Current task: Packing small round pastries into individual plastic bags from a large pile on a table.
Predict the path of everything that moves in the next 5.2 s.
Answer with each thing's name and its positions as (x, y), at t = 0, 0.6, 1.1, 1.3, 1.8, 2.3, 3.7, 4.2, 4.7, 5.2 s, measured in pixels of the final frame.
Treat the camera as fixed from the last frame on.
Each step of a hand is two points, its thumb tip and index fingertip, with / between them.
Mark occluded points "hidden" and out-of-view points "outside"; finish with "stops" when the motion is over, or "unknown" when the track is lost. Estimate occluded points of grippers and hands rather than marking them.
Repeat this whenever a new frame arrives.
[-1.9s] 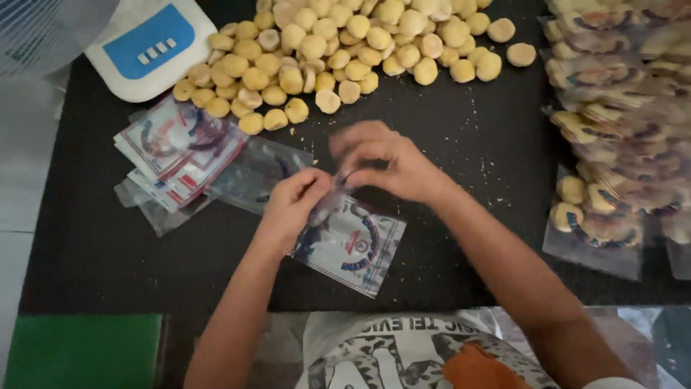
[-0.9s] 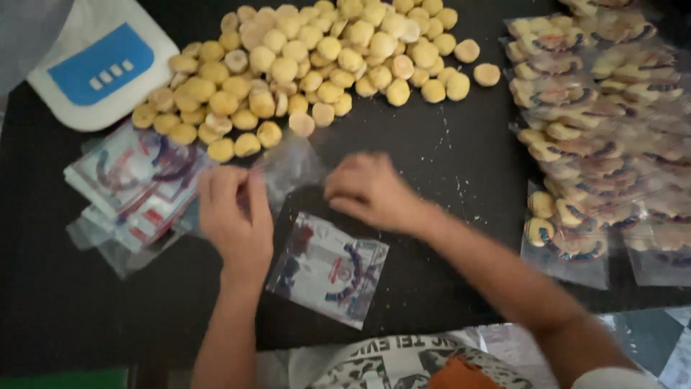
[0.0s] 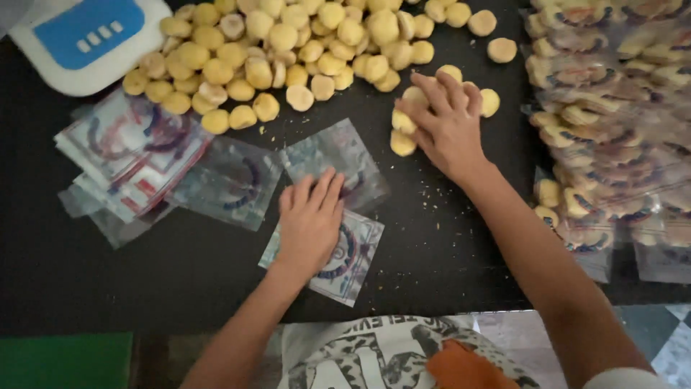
clear printed plastic bag: (335, 164) (340, 156) (337, 162) (342, 161) (337, 162) (331, 158) (337, 151) (329, 146) (328, 150) (345, 157)
round yellow pastry: (403, 142) (375, 190) (369, 196) hidden hidden hidden (313, 146) (315, 144) stops
round yellow pastry: (405, 120) (405, 153) (408, 153) (405, 190) (367, 192) hidden (333, 127) (337, 131) (341, 135) (344, 139)
round yellow pastry: hidden (403, 126) (403, 126) (403, 126) (398, 122) (387, 204) (358, 135) (360, 136) (363, 137) (365, 138)
left hand: (342, 198)/(342, 176) (363, 194)/(358, 164) (376, 197)/(364, 167) (359, 192)/(365, 163) (376, 191)/(364, 166) (361, 181)/(365, 166) (314, 163)/(318, 155) (308, 176)/(307, 142) (315, 181)/(324, 172) (328, 186)/(337, 160)
right hand: (410, 116)/(397, 101) (387, 203)/(384, 188) (400, 164)/(410, 139) (400, 201)/(417, 192) (412, 144)/(404, 117) (393, 194)/(401, 186) (372, 184)/(366, 144) (327, 157)/(314, 134) (321, 137)/(325, 131) (384, 173)/(370, 150)

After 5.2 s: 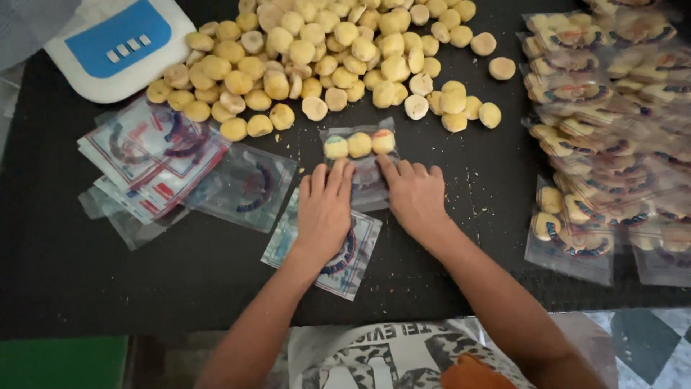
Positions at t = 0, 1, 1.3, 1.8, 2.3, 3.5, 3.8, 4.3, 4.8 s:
clear printed plastic bag: (360, 162) (351, 151) (354, 153) (353, 154) (347, 150) (342, 150) (339, 143) (342, 142) (360, 145)
round yellow pastry: (336, 147) (324, 162) (321, 163) (320, 161) (319, 159) (316, 156) (311, 148) (317, 130) (337, 147)
round yellow pastry: (360, 145) (341, 145) (337, 146) (338, 147) (338, 145) (337, 144) (333, 138) (340, 126) (359, 140)
round yellow pastry: (383, 142) (360, 128) (355, 129) (357, 133) (356, 130) (355, 131) (353, 125) (364, 120) (383, 130)
round pale pastry: (416, 106) (380, 163) (370, 179) hidden hidden hidden hidden (321, 150) hidden
round yellow pastry: (455, 121) (455, 121) (453, 122) (464, 127) (378, 176) hidden hidden (348, 149) hidden
round yellow pastry: (437, 103) (437, 103) (437, 103) (437, 103) (437, 103) (384, 166) (373, 150) (373, 143) hidden
left hand: (344, 188)/(353, 164) (374, 174)/(372, 152) (377, 181)/(376, 167) (368, 175)/(375, 167) (373, 173)/(375, 161) (373, 172)/(378, 155) (366, 179)/(367, 154) (337, 166)/(335, 165) (363, 178)/(355, 170)
right hand: (395, 179)/(382, 157) (387, 172)/(387, 170) (449, 137)/(460, 111) (447, 143)/(460, 133) (407, 183)/(398, 167) (377, 180)/(382, 148) (376, 167)/(378, 160) (379, 165)/(372, 157) (366, 169)/(365, 171)

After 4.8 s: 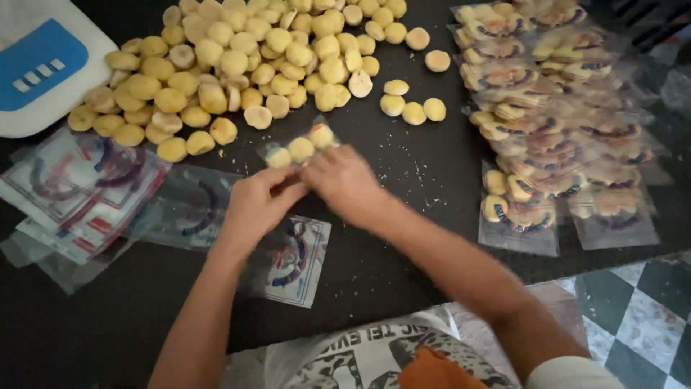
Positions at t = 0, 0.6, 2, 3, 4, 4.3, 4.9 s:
clear printed plastic bag: (302, 153) outside hidden hidden hidden hidden hidden
clear printed plastic bag: (286, 259) (268, 247) (339, 241) (340, 192) (318, 173) stops
round yellow pastry: (392, 105) (392, 105) (392, 105) (389, 108) (389, 171) stops
round yellow pastry: (413, 113) (413, 113) (413, 113) hidden (348, 220) (345, 220) hidden
left hand: (309, 186)/(302, 179) (299, 266)/(286, 258) (306, 215)/(310, 215) (340, 221)/(343, 221) (343, 201)/(338, 172) stops
right hand: (311, 177)/(311, 180) outside (329, 199)/(329, 196) (388, 97)/(386, 83) (355, 212)/(343, 196) (354, 229)/(342, 204) (343, 222)/(340, 201)

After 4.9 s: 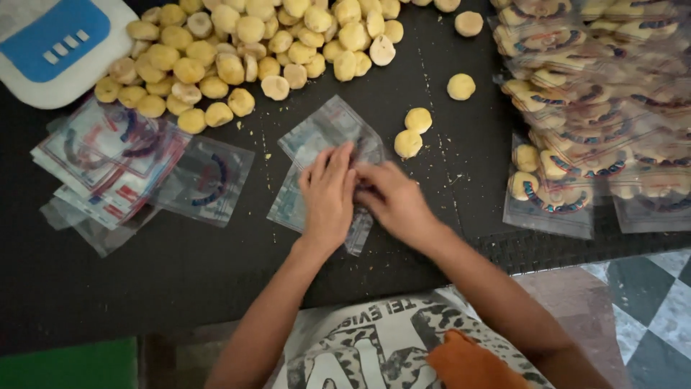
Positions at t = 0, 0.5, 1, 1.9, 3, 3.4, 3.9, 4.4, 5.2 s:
clear printed plastic bag: (333, 143) (330, 142) (322, 141) (314, 145) (293, 149) (290, 150) (310, 150) (309, 146) (288, 128)
round yellow pastry: (407, 144) (408, 150) (354, 164) hidden hidden hidden (324, 165) (314, 162) (279, 119)
round yellow pastry: (418, 120) (418, 120) (418, 120) (363, 179) (341, 150) (339, 153) (335, 157) (325, 155) (283, 100)
round yellow pastry: hidden hidden hidden hidden hidden (277, 182) (287, 171) (295, 163) (260, 132)
left hand: (353, 171)/(351, 145) (344, 168)/(350, 144) (362, 171)/(351, 142) (356, 169)/(355, 150) (339, 153)/(330, 133) (335, 151)/(332, 140) (340, 185)/(312, 146) (302, 175)/(301, 167) (281, 165)/(283, 135)
right hand: (357, 196)/(354, 175) (396, 162)/(411, 138) (411, 151)/(398, 134) (372, 189)/(370, 169) (351, 158)/(351, 152) (351, 156)/(353, 155) (369, 182)/(369, 167) (352, 166)/(353, 165) (339, 156)/(317, 115)

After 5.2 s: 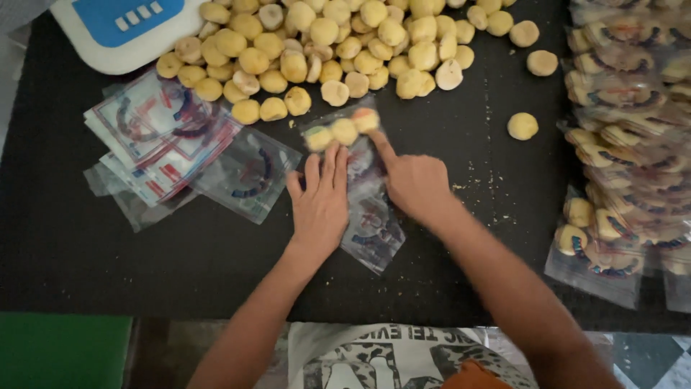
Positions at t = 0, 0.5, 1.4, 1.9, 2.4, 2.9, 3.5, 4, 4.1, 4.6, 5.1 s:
clear printed plastic bag: (348, 140) (350, 148) (361, 151) (358, 149) (355, 154) (354, 152) (347, 151) (372, 153) (376, 155) (390, 153) (387, 146)
round yellow pastry: (343, 131) (340, 141) (353, 144) (347, 141) (350, 145) (347, 144) (339, 140) (374, 136) (377, 134) (392, 132) (390, 125)
round yellow pastry: (365, 120) (356, 124) (372, 129) (366, 126) (370, 131) (367, 131) (357, 125) (400, 136) (402, 136) (418, 135) (415, 128)
round yellow pastry: (317, 138) (317, 154) (329, 153) (324, 153) (325, 154) (323, 154) (315, 152) (348, 135) (353, 131) (368, 126) (365, 121)
round yellow pastry: (523, 126) (523, 126) (423, 196) (387, 174) hidden hidden hidden hidden hidden (384, 159) hidden
round yellow pastry: (410, 84) (419, 124) hidden hidden hidden hidden hidden hidden hidden (359, 159) (353, 153)
round pale pastry: (448, 75) (448, 75) (448, 75) (447, 74) (408, 207) (400, 184) (385, 160) (403, 166) (404, 161) (412, 160) hidden
left hand: (336, 177)/(345, 148) (368, 171)/(367, 149) (379, 177)/(385, 160) (390, 181)/(387, 157) (395, 178)/(390, 168) (387, 182)/(393, 164) (384, 172)/(387, 155) (400, 169)/(407, 151) (392, 176)/(401, 147) (357, 176)/(361, 174) (342, 173)/(341, 175)
right hand: (391, 176)/(377, 132) (412, 135)/(416, 110) (411, 207)/(430, 187) (434, 89)/(444, 69) (410, 201)/(418, 190) (397, 187)/(397, 164) (398, 170)/(394, 175) (401, 204)/(396, 202) (401, 207)/(403, 204) (404, 205)/(405, 196) (352, 162)/(363, 151)

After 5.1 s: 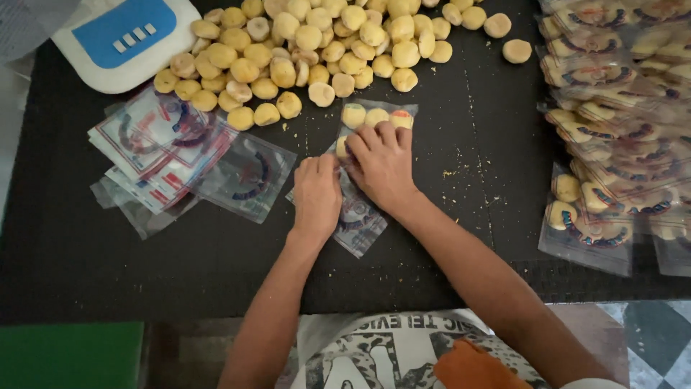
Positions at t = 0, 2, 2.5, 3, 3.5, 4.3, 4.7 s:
clear printed plastic bag: (376, 138) outside outside hidden hidden hidden hidden
clear printed plastic bag: (247, 176) (247, 176) (247, 176) (247, 176) (256, 175) (389, 181) (393, 194)
right hand: (344, 156)/(353, 145) outside outside (568, 25)/(589, 26) (575, 20)/(585, 22) (387, 158)/(382, 161) (394, 160)/(389, 157)

